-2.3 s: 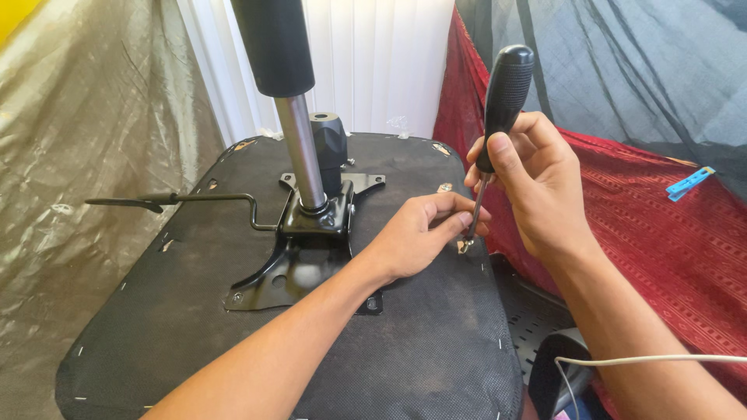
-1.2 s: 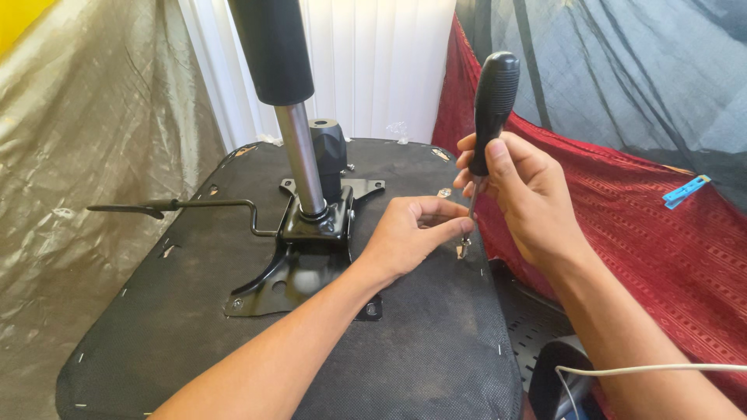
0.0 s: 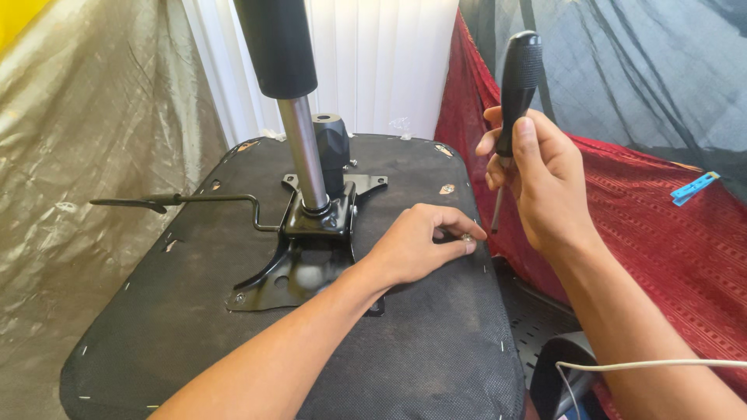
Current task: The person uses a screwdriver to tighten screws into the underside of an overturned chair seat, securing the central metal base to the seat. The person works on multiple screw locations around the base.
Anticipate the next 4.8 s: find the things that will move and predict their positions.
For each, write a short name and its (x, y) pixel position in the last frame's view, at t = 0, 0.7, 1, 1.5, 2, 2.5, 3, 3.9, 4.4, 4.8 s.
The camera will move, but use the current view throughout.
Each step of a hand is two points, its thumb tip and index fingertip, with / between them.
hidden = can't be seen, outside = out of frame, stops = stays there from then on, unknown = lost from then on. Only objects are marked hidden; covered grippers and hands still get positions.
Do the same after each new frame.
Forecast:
black-handled screwdriver: (511, 123) (464, 167) (463, 171) (462, 170) (474, 164) (486, 161) (504, 171) (528, 214) (477, 170) (505, 185)
silver screw: (467, 239) hidden hidden hidden (370, 227) stops
left hand: (471, 246)/(480, 234) (407, 194)/(415, 176) (399, 198)/(405, 180) (401, 211)/(400, 200) (287, 210)/(265, 242) (216, 237)/(155, 237) (223, 212)/(177, 214) (235, 181)/(212, 178) (236, 197)/(200, 191) (258, 191)/(212, 186)
right hand: (524, 119)/(490, 118) (447, 168)/(462, 183) (446, 174)/(457, 187) (447, 174)/(460, 187) (443, 182)/(467, 194) (452, 172)/(472, 174) (464, 183)/(488, 185) (481, 224)/(509, 229) (456, 186)/(489, 191) (476, 201)/(501, 210)

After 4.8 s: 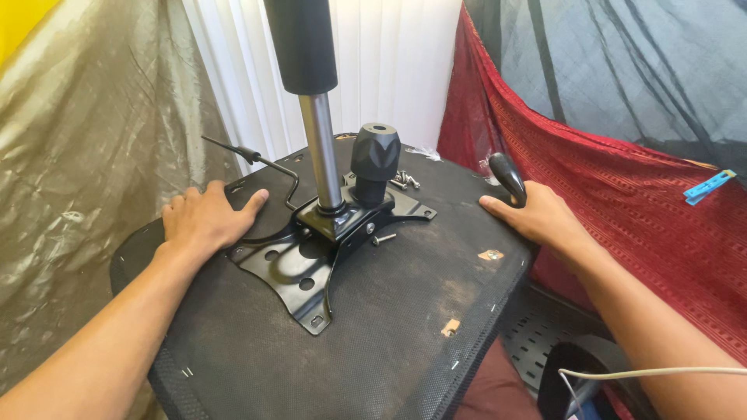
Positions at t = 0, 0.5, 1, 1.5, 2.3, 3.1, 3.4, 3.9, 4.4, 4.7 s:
black-handled screwdriver: (514, 187) (523, 187) (518, 181) (500, 156) (498, 144) (507, 152) stops
left hand: (264, 196)/(218, 191) (249, 200)/(216, 193) (327, 154)/(318, 159) (470, 216)/(466, 214) (489, 217)/(497, 213) (491, 223)/(501, 217) (489, 225)/(499, 224) (493, 228)/(493, 223) stops
right hand: (485, 203)/(509, 211) (489, 202)/(515, 208) (490, 194)/(517, 198) (504, 142)/(486, 156) (487, 147)/(486, 130) (505, 139)/(498, 133) (505, 140)/(484, 145) (538, 138)/(498, 149) (532, 144)/(483, 170) (526, 149)/(489, 158)

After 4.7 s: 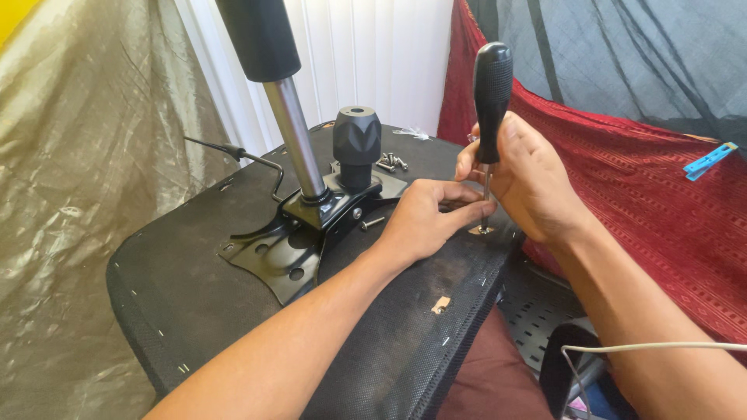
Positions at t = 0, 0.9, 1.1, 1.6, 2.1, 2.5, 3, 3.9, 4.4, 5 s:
right hand: (513, 124)/(478, 135) (513, 124)/(479, 142) (514, 121)/(471, 145) (497, 134)/(490, 131) (508, 130)/(482, 132) (520, 120)/(477, 140) (517, 122)/(477, 136) (519, 122)/(479, 138) (503, 130)/(485, 135) (512, 127)/(488, 121)

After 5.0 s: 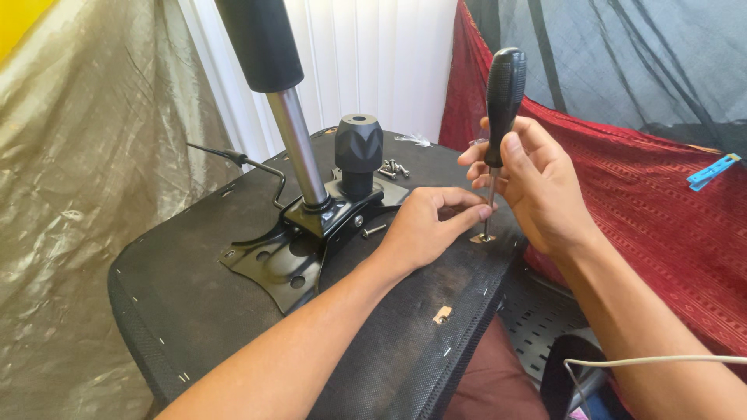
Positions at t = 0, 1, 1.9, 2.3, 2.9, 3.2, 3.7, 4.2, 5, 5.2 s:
left hand: (485, 212)/(490, 210) (488, 214)/(498, 208) (490, 215)/(494, 218) (490, 217)/(492, 218) (486, 208)/(500, 195) (490, 210)/(499, 202) (488, 216)/(497, 209) stops
right hand: (514, 137)/(489, 131) (527, 132)/(487, 148) (509, 141)/(490, 150) (504, 144)/(486, 153) (527, 130)/(480, 148) (518, 136)/(503, 124) (537, 124)/(488, 136) (532, 127)/(487, 146) (530, 130)/(489, 128) (511, 136)/(503, 141)

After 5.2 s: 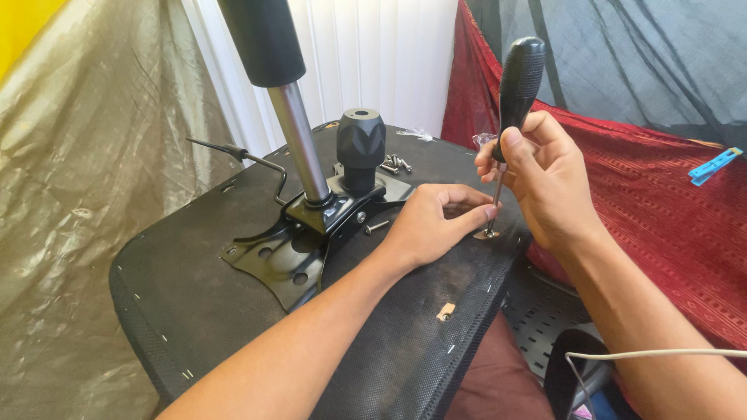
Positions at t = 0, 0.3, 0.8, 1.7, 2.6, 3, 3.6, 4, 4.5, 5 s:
right hand: (511, 130)/(503, 135) (521, 126)/(479, 143) (515, 130)/(482, 142) (518, 128)/(484, 143) (514, 130)/(486, 138) (533, 121)/(487, 141) (511, 130)/(491, 136) (513, 130)/(491, 135) (517, 131)/(509, 131) (528, 129)/(485, 146)

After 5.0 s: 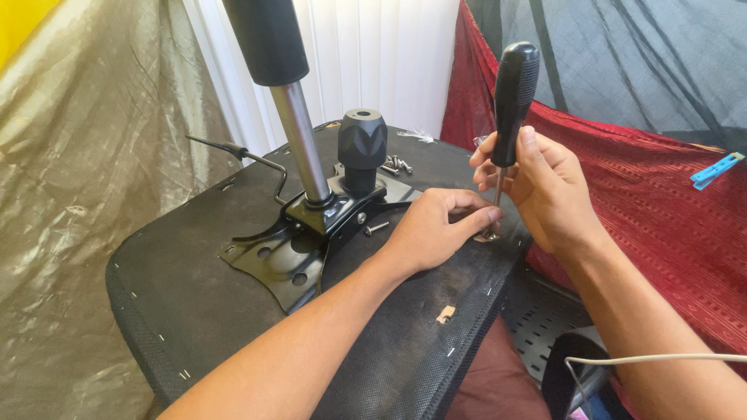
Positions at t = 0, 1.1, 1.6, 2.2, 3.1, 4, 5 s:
black-handled screwdriver: (509, 126) (509, 133) (524, 120) (522, 122) stops
left hand: (495, 213)/(499, 221) (495, 213)/(511, 208) (494, 207)/(506, 199) (495, 210)/(505, 205) (494, 211)/(498, 210) (495, 214)/(503, 209) (496, 214)/(504, 206)
right hand: (532, 131)/(488, 147) (529, 131)/(503, 140) (526, 129)/(511, 125) (538, 126)/(497, 130) (547, 121)/(491, 136) (533, 129)/(499, 125) (539, 126)/(498, 143)

